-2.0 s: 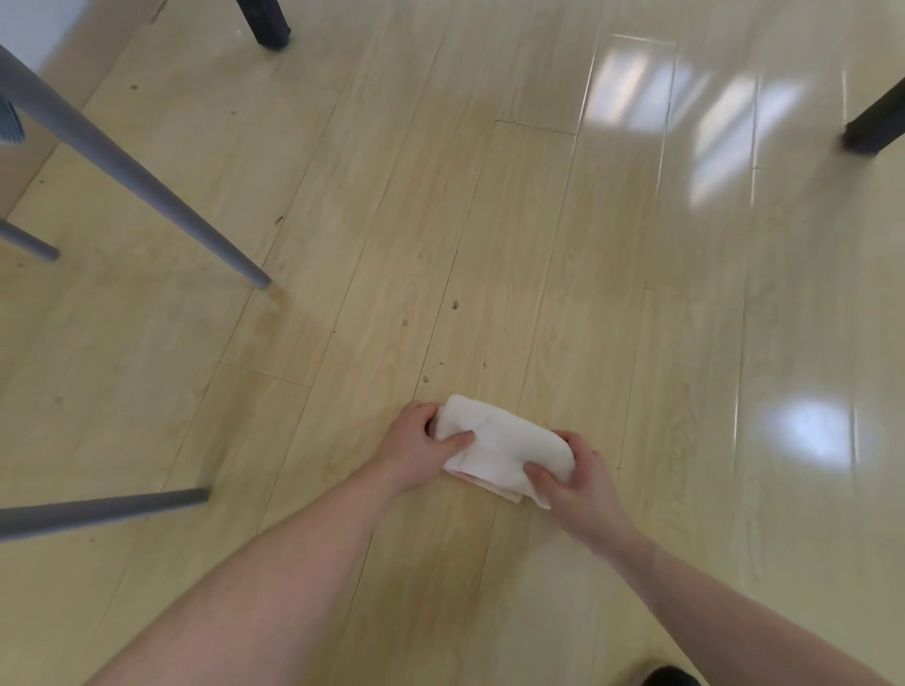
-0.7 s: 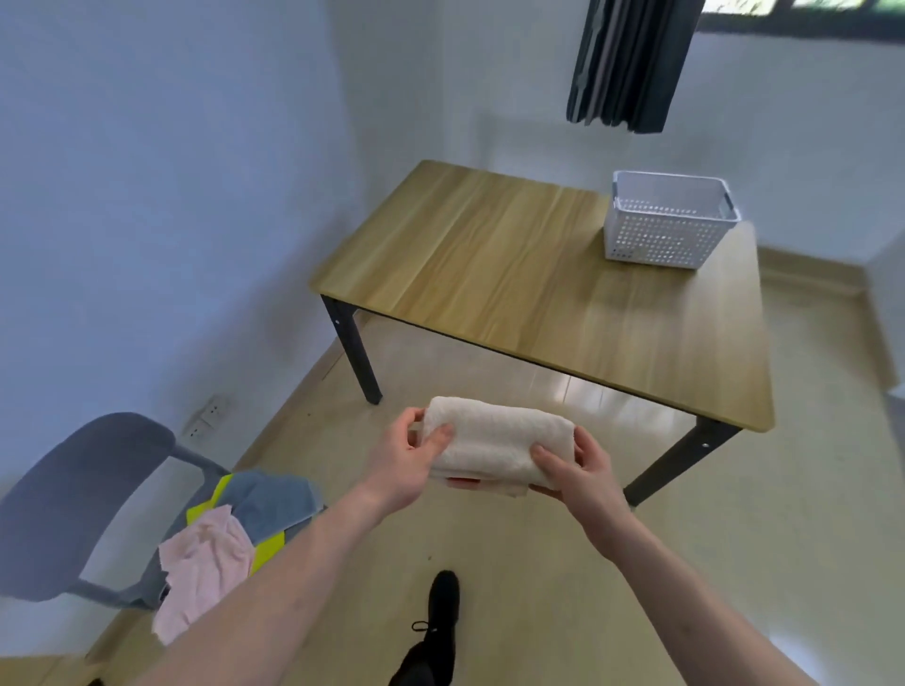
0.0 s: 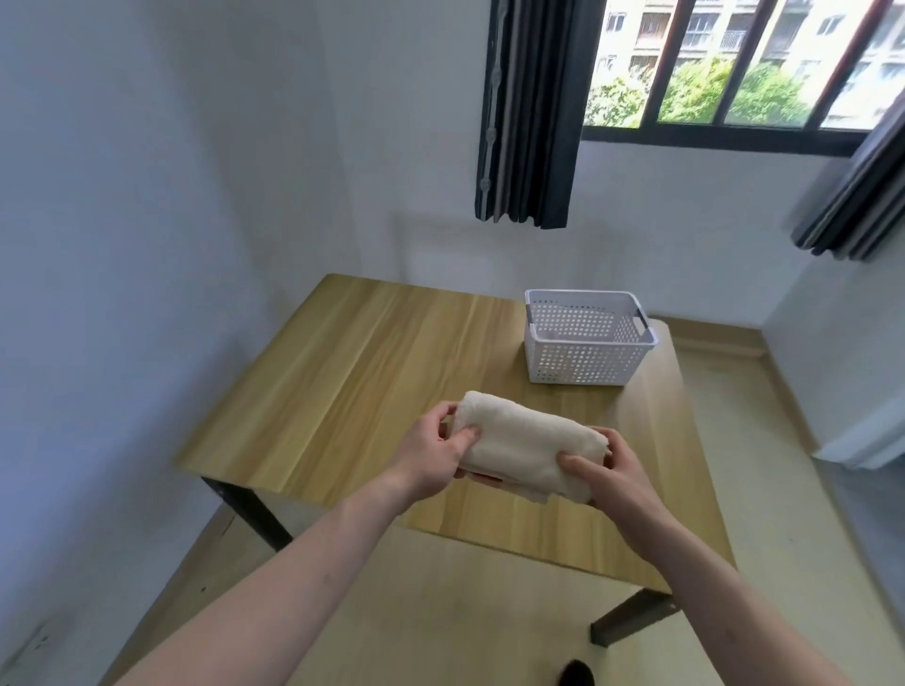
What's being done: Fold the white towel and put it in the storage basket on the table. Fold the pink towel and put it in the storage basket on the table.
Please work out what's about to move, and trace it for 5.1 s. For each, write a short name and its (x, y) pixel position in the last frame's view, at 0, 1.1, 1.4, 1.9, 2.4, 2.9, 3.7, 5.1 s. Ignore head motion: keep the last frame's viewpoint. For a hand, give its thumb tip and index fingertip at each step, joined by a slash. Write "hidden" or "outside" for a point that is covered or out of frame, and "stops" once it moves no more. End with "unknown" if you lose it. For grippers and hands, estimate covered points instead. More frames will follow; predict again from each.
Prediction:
white towel: (529, 446) (592, 355) (592, 368) (592, 385) (587, 374) (587, 374) hidden hidden
left hand: (477, 426)/(474, 414) (556, 309)/(548, 307) (537, 331)/(533, 320) (532, 334)/(534, 319) (535, 342)/(536, 334) (518, 417)/(510, 407) outside outside
right hand: (556, 457)/(569, 434) (607, 312)/(608, 316) (599, 325)/(608, 335) (596, 346)/(603, 357) (595, 338)/(595, 336) (603, 380)/(589, 355) outside outside

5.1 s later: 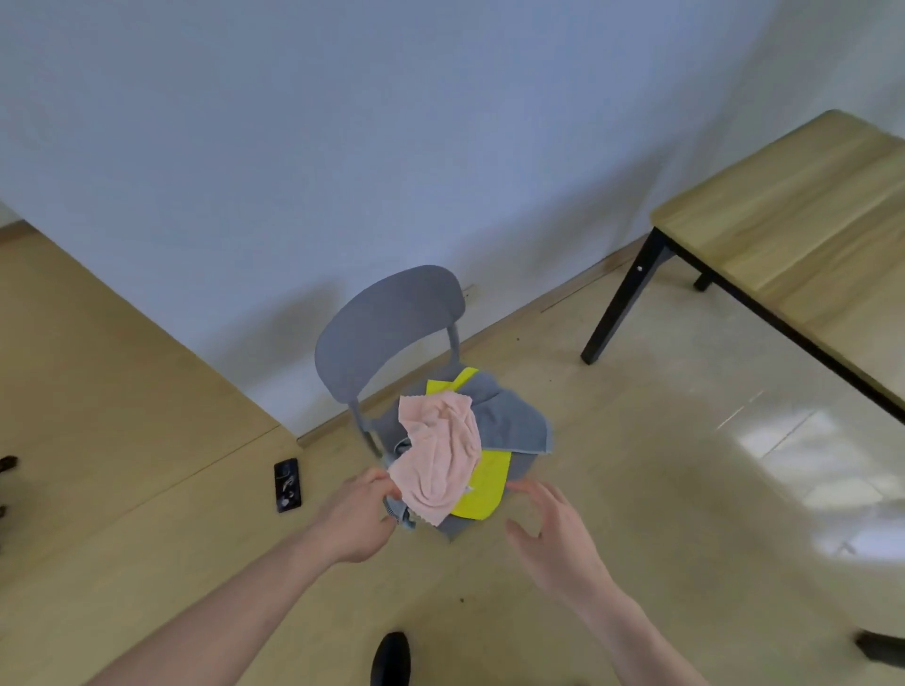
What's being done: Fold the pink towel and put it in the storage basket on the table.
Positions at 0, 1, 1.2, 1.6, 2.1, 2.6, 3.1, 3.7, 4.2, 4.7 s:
pink towel: (437, 453) (437, 453) (444, 457) (452, 453) (502, 605) (524, 651) (543, 626) (544, 597) (560, 593) (541, 642)
left hand: (394, 513)/(403, 494) (418, 513)/(421, 501) (424, 501)/(426, 499) (447, 474)/(448, 475) (538, 629)/(535, 632) (489, 634)/(481, 636) (488, 605)/(482, 628) (507, 558)/(512, 559) (513, 595)/(510, 599) (498, 621)/(491, 622)
right hand: (511, 526)/(505, 487) (470, 517)/(464, 501) (483, 523)/(478, 508) (496, 554)/(496, 542) (525, 657)/(530, 643) (569, 676)/outside (583, 668)/outside (628, 617)/(618, 615) (627, 649)/(624, 652) (604, 667)/(599, 664)

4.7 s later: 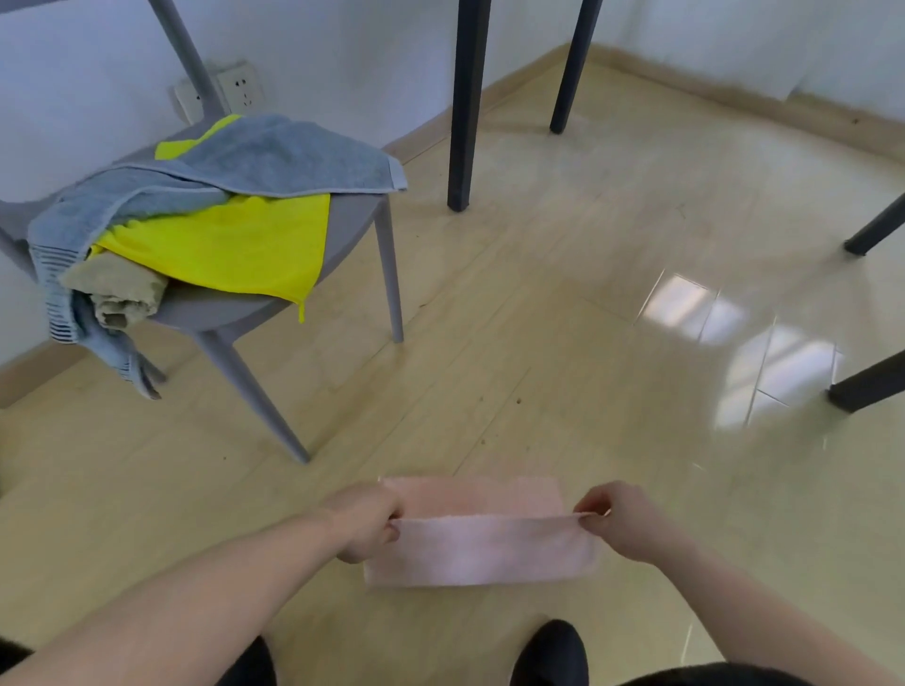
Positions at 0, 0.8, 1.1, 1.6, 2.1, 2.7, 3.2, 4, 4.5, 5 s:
pink towel: (481, 535) (475, 520) (474, 521) (465, 514) (434, 512) (437, 524) (439, 509) (440, 519) (446, 521) (452, 476)
left hand: (394, 525)/(382, 530) (385, 487)/(400, 453) (398, 543)/(415, 515) (383, 529)/(394, 503) (361, 527)/(368, 498) (403, 507)/(389, 470) (410, 485)/(403, 486) (404, 522)/(406, 517) (410, 515)/(403, 491) (410, 467)/(400, 460)
right hand: (586, 522)/(577, 521) (555, 496)/(566, 469) (548, 522)/(578, 514) (535, 479)/(530, 473) (414, 522)/(408, 514) (462, 498)/(487, 472) (473, 482)/(478, 480) (474, 541)/(470, 531) (474, 532)/(488, 512) (490, 488)/(502, 479)

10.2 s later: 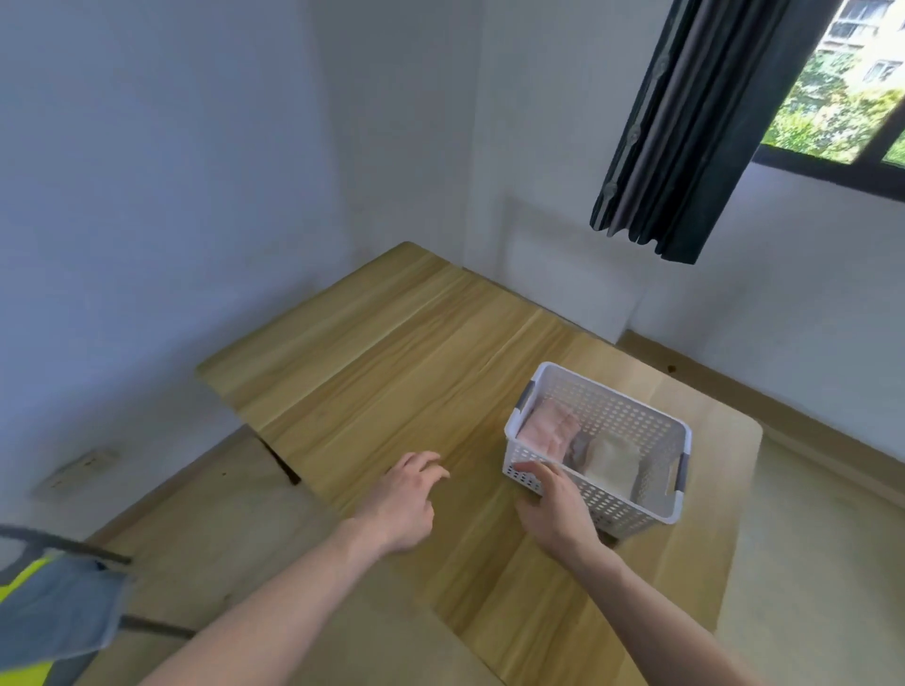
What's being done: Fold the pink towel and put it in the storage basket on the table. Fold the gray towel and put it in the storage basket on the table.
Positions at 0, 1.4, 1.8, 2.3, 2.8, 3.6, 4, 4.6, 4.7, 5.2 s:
gray towel: (59, 608) (59, 608) (59, 608) (59, 608) (53, 612) outside outside outside outside outside
left hand: (424, 493)/(446, 464) outside outside outside outside/(12, 654) outside outside outside outside outside
right hand: (524, 499)/(514, 466) outside outside outside (70, 662)/(77, 635) outside outside outside outside outside

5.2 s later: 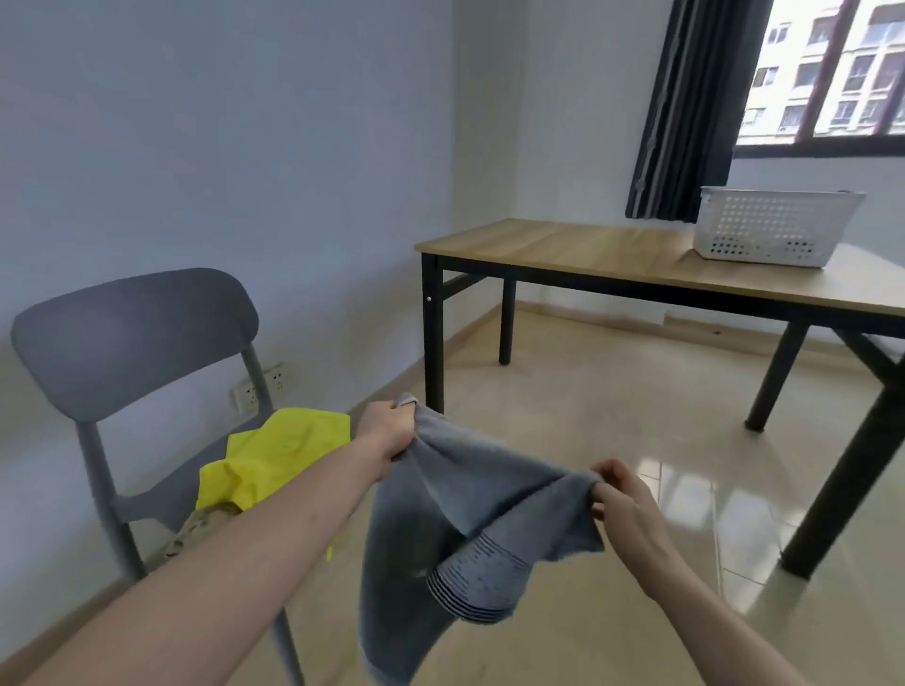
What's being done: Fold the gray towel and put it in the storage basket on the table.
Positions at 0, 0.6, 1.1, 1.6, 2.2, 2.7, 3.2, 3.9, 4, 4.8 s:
gray towel: (467, 516) (590, 576) (524, 580) (455, 598) (457, 621) (464, 618) (468, 615) (476, 615) (477, 615) (505, 618)
left hand: (412, 400)/(418, 420) (512, 580)/(519, 556) (490, 507)/(504, 512) (484, 499)/(484, 516) (487, 499)/(453, 515) (493, 493)/(451, 511) (501, 486)/(457, 512) (488, 491)/(448, 510) (488, 491)/(449, 511) (441, 518)/(444, 530)
right hand: (592, 488)/(592, 494) (620, 508)/(604, 498) (603, 509)/(589, 495) (482, 529)/(491, 513) (465, 567)/(483, 546) (491, 553)/(498, 554) (492, 537)/(505, 551) (513, 570)/(519, 554) (519, 567)/(524, 563) (608, 536)/(604, 540)

